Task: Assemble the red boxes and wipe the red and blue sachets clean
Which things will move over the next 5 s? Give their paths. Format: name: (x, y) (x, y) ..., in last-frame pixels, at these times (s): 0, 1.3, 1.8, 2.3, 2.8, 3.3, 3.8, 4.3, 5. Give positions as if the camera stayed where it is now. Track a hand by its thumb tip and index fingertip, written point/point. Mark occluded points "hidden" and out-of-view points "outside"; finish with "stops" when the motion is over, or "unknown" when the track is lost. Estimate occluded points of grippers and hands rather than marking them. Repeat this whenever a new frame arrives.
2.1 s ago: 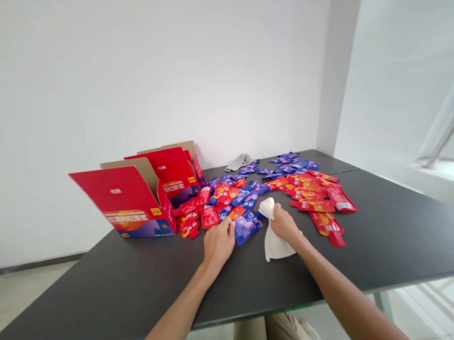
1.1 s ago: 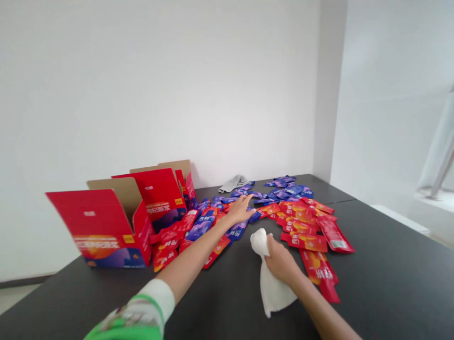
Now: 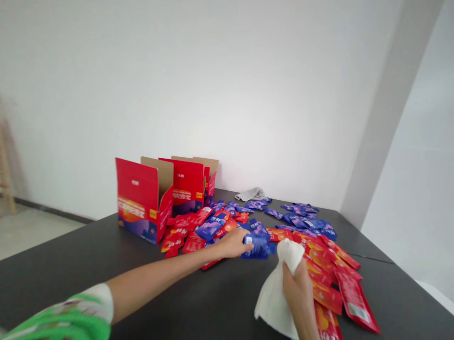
white wiping cloth: (278, 291) (286, 300) (268, 314) (266, 329) (252, 336) (248, 336) (262, 317) (250, 317) (253, 316)
blue sachet: (257, 247) (249, 273) (241, 301) (243, 298) (235, 294) (244, 294) (238, 293) (248, 287) (235, 291)
left hand: (253, 246)/(250, 245) (235, 272)/(239, 277) (239, 324)/(246, 288) (242, 321)/(244, 287) (242, 321)/(246, 285) (235, 320)/(244, 284) (238, 317)/(241, 286) (240, 315)/(243, 284) (243, 313)/(246, 280)
right hand: (286, 264)/(288, 248) (288, 268)/(292, 258) (264, 284)/(264, 275) (256, 299)/(256, 283) (251, 302)/(252, 282) (246, 297)/(250, 278) (250, 289)/(259, 279) (243, 291)/(259, 277) (252, 288)/(256, 277)

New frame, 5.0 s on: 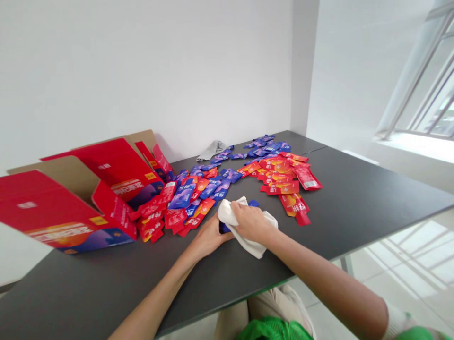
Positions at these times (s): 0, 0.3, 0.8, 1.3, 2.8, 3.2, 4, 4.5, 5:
white wiping cloth: (245, 230) (245, 231) (250, 220) (245, 230) (266, 215) (264, 216) (262, 214) (257, 208) (247, 232)
blue sachet: (183, 192) (183, 192) (183, 192) (183, 192) (150, 219) (138, 258) stops
blue sachet: (226, 225) (226, 226) (231, 221) (227, 225) (181, 199) (185, 235) stops
red sachet: hidden hidden hidden hidden (244, 171) (244, 171) (242, 158) (232, 221) hidden
left hand: (237, 232)/(232, 214) (238, 231)/(233, 213) (238, 230)/(232, 216) (238, 230)/(233, 213) (196, 204)/(183, 193) (234, 179)/(227, 165) (241, 166)/(242, 163) (233, 238)/(226, 218) unknown
right hand: (237, 216)/(238, 207) (240, 218)/(237, 209) (243, 214)/(239, 205) (238, 218)/(236, 209) (261, 200)/(262, 196) (260, 202)/(258, 197) (261, 199)/(259, 192) (251, 192)/(253, 185) (236, 219)/(233, 210)

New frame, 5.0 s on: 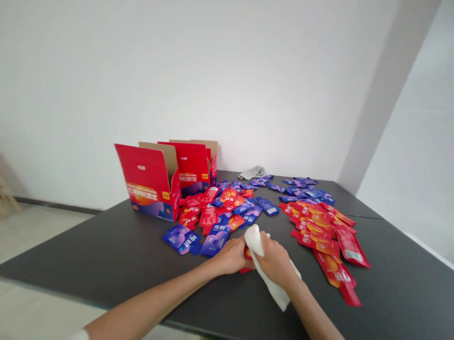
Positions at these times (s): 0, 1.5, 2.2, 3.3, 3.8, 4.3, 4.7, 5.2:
white wiping cloth: (268, 269) (268, 258) (265, 279) (270, 275) (283, 265) (282, 267) (278, 261) (280, 250)
red sachet: hidden (252, 261) (248, 267) (247, 258) (232, 202) (230, 198) (227, 195) (227, 195)
right hand: (262, 249)/(261, 238) (268, 257)/(266, 241) (263, 259)/(259, 242) (265, 256)/(261, 240) (281, 247)/(281, 237) (281, 249)/(280, 235) (279, 253)/(275, 234) (276, 254)/(271, 239)

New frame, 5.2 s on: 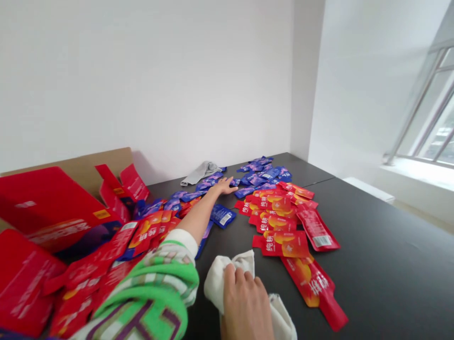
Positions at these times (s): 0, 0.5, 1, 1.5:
white wiping cloth: (241, 288) (238, 299) (236, 310) (234, 322)
blue sachet: (235, 182) (231, 179) (204, 276) hidden
left hand: (238, 189)/(233, 178) (229, 184)/(226, 183) (168, 287)/(185, 270) unknown

